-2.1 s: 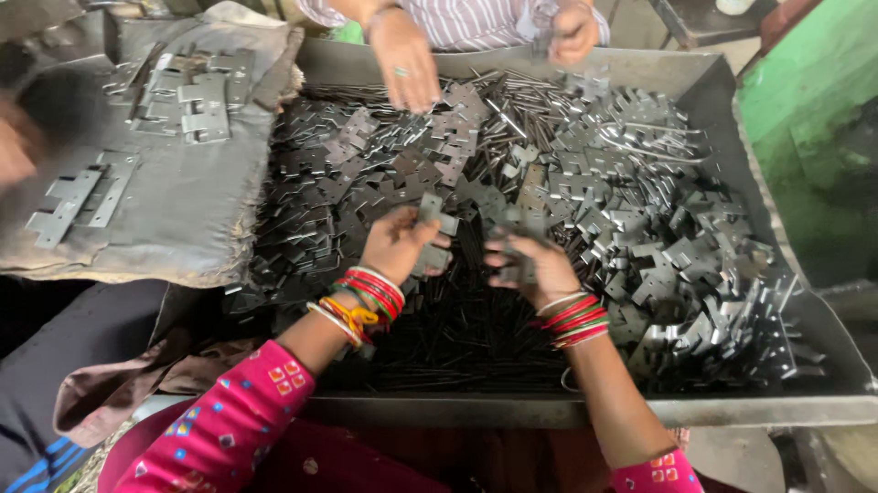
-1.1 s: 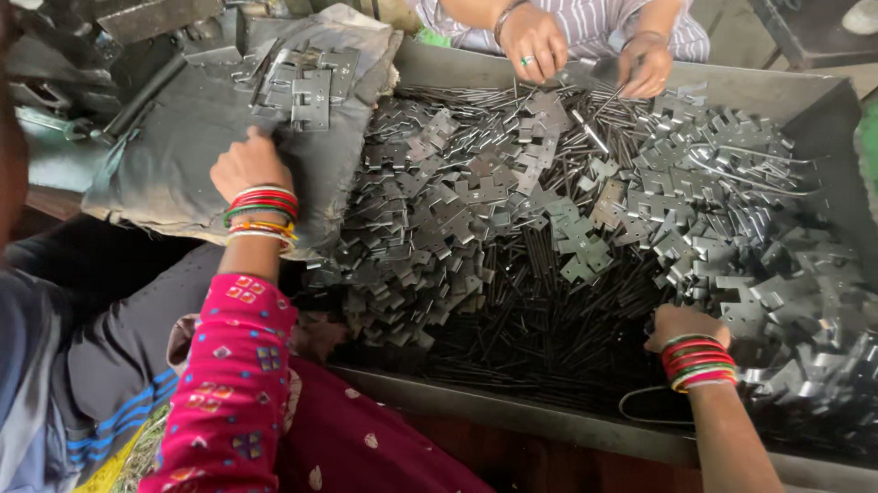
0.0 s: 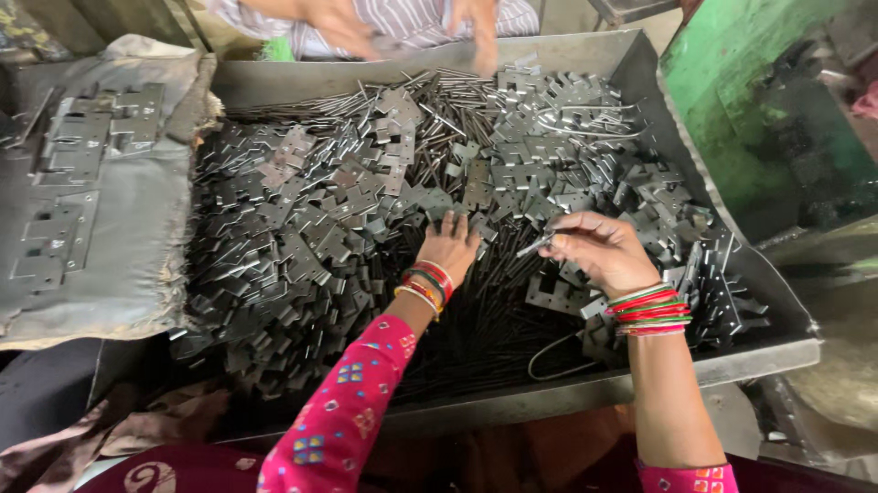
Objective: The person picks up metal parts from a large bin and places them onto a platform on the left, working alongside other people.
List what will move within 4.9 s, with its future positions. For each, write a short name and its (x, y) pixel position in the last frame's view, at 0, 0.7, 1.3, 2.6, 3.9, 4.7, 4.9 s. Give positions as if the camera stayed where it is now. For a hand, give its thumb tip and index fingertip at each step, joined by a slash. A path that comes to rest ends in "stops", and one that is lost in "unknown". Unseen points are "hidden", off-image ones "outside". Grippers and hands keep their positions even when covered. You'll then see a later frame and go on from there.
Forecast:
notched steel hinge leaf: (538, 244) (631, 221) (459, 276) (405, 248) (116, 235) stops
notched steel hinge leaf: hidden (417, 268) (359, 254) (393, 246) (90, 235) stops
notched steel hinge leaf: hidden hidden hidden hidden (509, 263) (443, 310) (447, 306)
notched steel hinge leaf: hidden hidden hidden hidden hidden (388, 258) (378, 234)
left hand: (463, 251)/(470, 227) (391, 267)/(391, 260) (336, 220)/(345, 225) (382, 257)/(380, 234) (278, 232)/(256, 224) (371, 265)/(369, 253) (363, 242)/(356, 230)
right hand: (560, 241)/(552, 230) (694, 189)/(630, 184) (466, 297)/(473, 272) (420, 283)/(430, 259) (499, 268)/(510, 245) (455, 330)/(462, 320) (455, 333)/(465, 321)

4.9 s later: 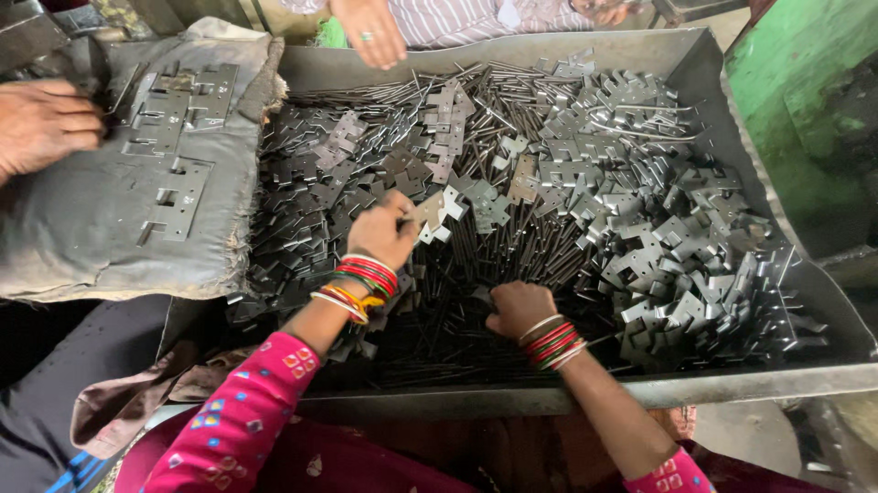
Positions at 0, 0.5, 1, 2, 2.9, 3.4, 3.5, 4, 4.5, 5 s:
notched steel hinge leaf: (484, 294) (593, 234) (489, 243) (152, 142) (157, 195) (157, 195) (157, 195) (157, 195) hidden hidden
notched steel hinge leaf: (425, 216) (408, 190) (460, 254) (161, 142) (142, 195) (142, 195) (142, 195) (142, 195) hidden hidden
notched steel hinge leaf: hidden hidden hidden (536, 213) (557, 237) (646, 234) (600, 234) (472, 260) (571, 237) (458, 242)
notched steel hinge leaf: hidden hidden hidden hidden hidden hidden hidden (446, 205) (383, 194) (449, 242)
left hand: (413, 223)/(407, 210) (396, 198)/(402, 179) (448, 262)/(452, 239) (179, 160)/(174, 142) (257, 157)/(238, 174) (433, 217)/(429, 207) (442, 209)/(438, 196) (438, 210)/(430, 202) (367, 182)/(373, 178) (443, 268)/(440, 235)
right hand: (493, 320)/(503, 309) (582, 210)/(575, 207) (478, 256)/(468, 236) (595, 193)/(599, 194) (595, 202)/(597, 196) (706, 199)/(661, 192) (645, 197)/(599, 205) (463, 266)/(483, 265) (584, 200)/(575, 205) (464, 243)/(452, 243)

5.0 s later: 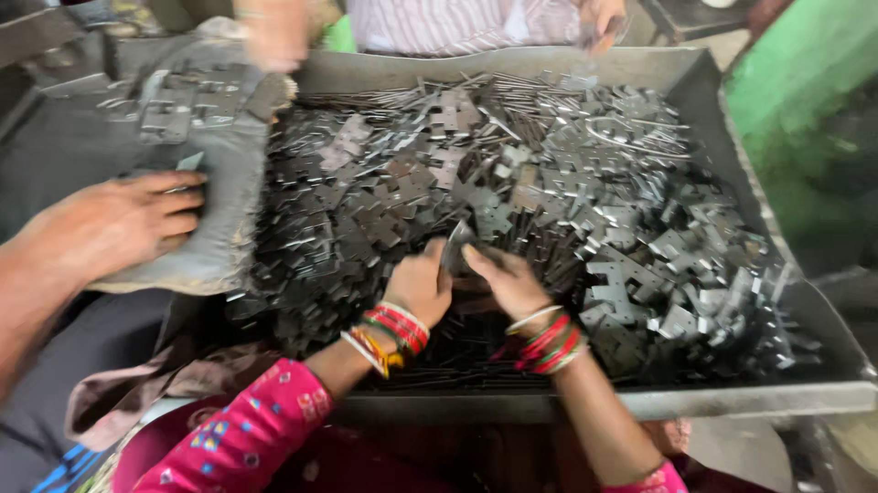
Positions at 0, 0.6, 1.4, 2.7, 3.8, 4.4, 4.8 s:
notched steel hinge leaf: (462, 249) (349, 231) (173, 202) (173, 202) hidden hidden hidden
notched steel hinge leaf: (453, 249) (336, 231) (151, 201) (151, 201) hidden hidden hidden
notched steel hinge leaf: hidden (598, 263) (579, 216) (548, 252) (157, 135) (172, 199) (172, 199)
notched steel hinge leaf: hidden hidden hidden (407, 183) (146, 137) (151, 198) (151, 198)
notched steel hinge leaf: hidden hidden hidden hidden hidden (529, 283) (661, 230)
left hand: (447, 275)/(444, 242) (262, 183)/(261, 166) (392, 245)/(383, 236) (375, 206)/(390, 179) (133, 159)/(129, 151) (265, 150)/(256, 156) (383, 255)/(384, 251)
right hand: (468, 251)/(456, 251) (589, 277)/(600, 255) (631, 214)/(634, 206) (555, 222)/(535, 220) (524, 323)/(535, 289) (528, 270)/(534, 262) (709, 204)/(659, 194)

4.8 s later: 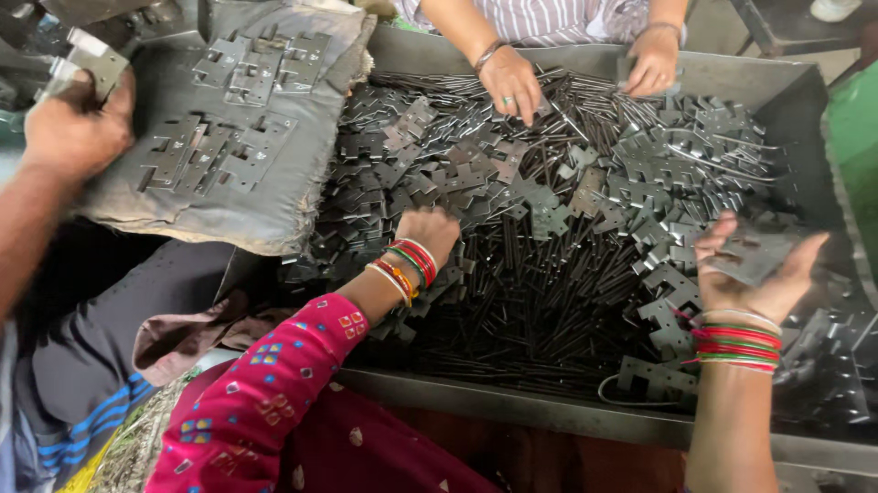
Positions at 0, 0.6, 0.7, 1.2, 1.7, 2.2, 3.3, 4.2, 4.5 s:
notched steel hinge leaf: (752, 255) (490, 265) (488, 268) (604, 253) (515, 256) hidden hidden hidden hidden
notched steel hinge leaf: hidden (486, 211) (481, 222) (470, 185) (509, 257) hidden hidden hidden hidden
notched steel hinge leaf: hidden hidden hidden hidden hidden hidden (624, 311) (512, 254) (638, 253)
notched steel hinge leaf: hidden hidden hidden hidden hidden hidden hidden (465, 202) (457, 186)
left hand: (444, 236)/(444, 232) (488, 212)/(476, 213) (477, 198)/(479, 207) (476, 164)/(485, 163) (513, 273)/(506, 256) (333, 117)/(327, 93) (432, 215)/(434, 208) (457, 169)/(458, 178) (467, 171)/(471, 173)
right hand: (817, 234)/(757, 216) (509, 276)/(501, 263) (506, 272)/(500, 267) (629, 218)/(607, 225) (533, 244)/(511, 244) (615, 281)/(649, 267) (632, 279)/(634, 278) (517, 276)/(530, 260) (659, 222)/(648, 224)

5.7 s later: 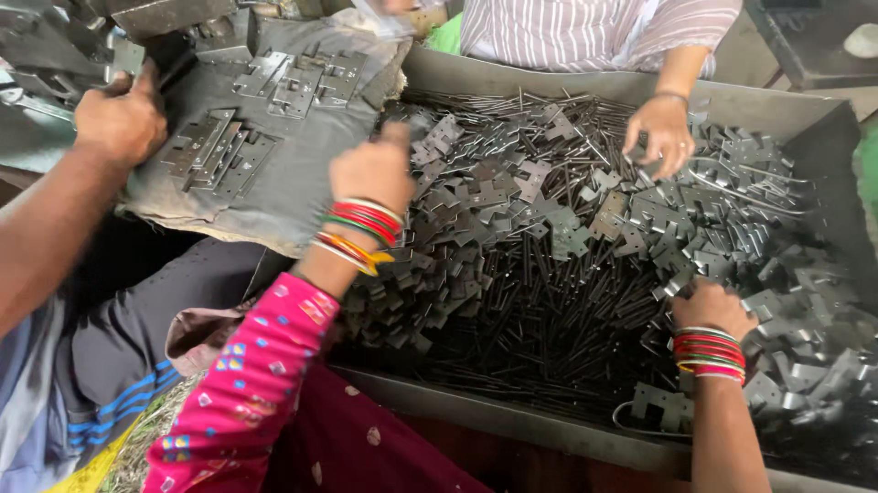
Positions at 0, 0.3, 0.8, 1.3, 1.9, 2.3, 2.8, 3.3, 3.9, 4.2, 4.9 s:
notched steel hinge leaf: hidden (690, 278) (755, 189) (582, 261) (678, 274) (554, 272) (495, 176) (312, 94) hidden hidden (284, 161)
notched steel hinge leaf: hidden hidden hidden hidden (509, 171) (548, 273) (488, 175) (305, 97) hidden hidden (269, 157)
notched steel hinge leaf: hidden hidden hidden hidden hidden hidden hidden hidden (605, 299) (735, 265) (513, 326)
left hand: (392, 168)/(392, 144) (291, 139)/(285, 138) (458, 249)/(454, 243) (480, 244)/(479, 236) (472, 184)/(495, 155) (545, 298)/(545, 261) (486, 216)/(494, 189) (311, 122)/(307, 111) (471, 221)/(466, 221) (459, 261)/(457, 258) (491, 240)/(492, 221)
right hand: (683, 300)/(693, 293) (672, 280)/(687, 273) (780, 237)/(797, 222) (564, 265)/(576, 279) (677, 246)/(663, 250) (570, 248)/(546, 252) (675, 304)/(700, 322) (679, 315)/(709, 327) (616, 283)/(615, 302) (859, 268)/(744, 265) (519, 341)/(526, 329)

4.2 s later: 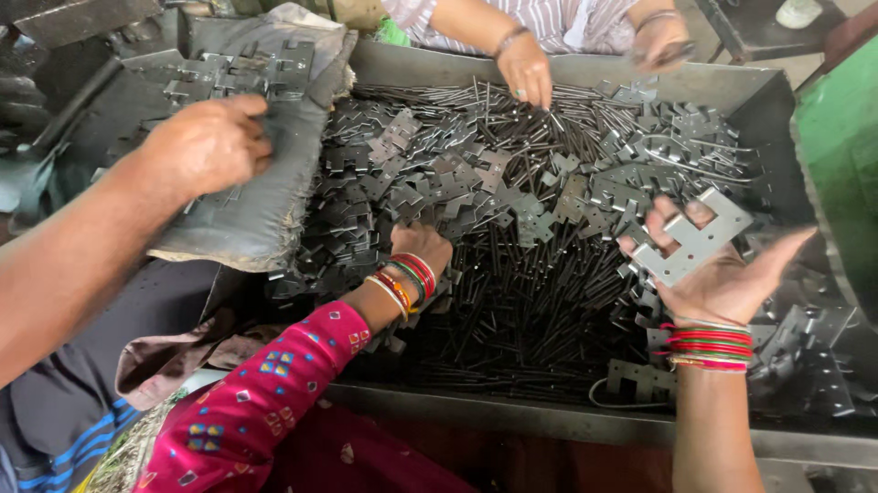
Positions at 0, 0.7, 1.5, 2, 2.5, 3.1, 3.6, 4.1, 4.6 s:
notched steel hinge leaf: (693, 237) (491, 316) (622, 274) (526, 258) (497, 219) (235, 133) (240, 168) stops
notched steel hinge leaf: hidden (454, 221) (485, 190) (516, 260) (490, 221) (228, 135) (222, 165) stops
notched steel hinge leaf: hidden hidden hidden hidden hidden (623, 275) (578, 246) (610, 249) (511, 268)
notched steel hinge leaf: hidden (478, 269) (478, 269) (478, 269) (478, 269) (478, 269) (478, 269) (482, 279) (468, 224)
left hand: (432, 256)/(431, 253) (461, 232)/(460, 213) (459, 204)/(472, 172) (507, 284)/(506, 264) (475, 236)/(480, 217) (239, 150)/(232, 149) (453, 268)/(453, 255) (479, 298)/(479, 286) (449, 187)/(476, 217)
right hand: (806, 229)/(701, 235) (499, 329)/(505, 317) (642, 231)/(622, 234) (535, 253)/(526, 251) (629, 284)/(651, 282) (607, 289)/(629, 278) (608, 259)/(606, 253) (614, 224)/(597, 225) (502, 279)/(519, 278)

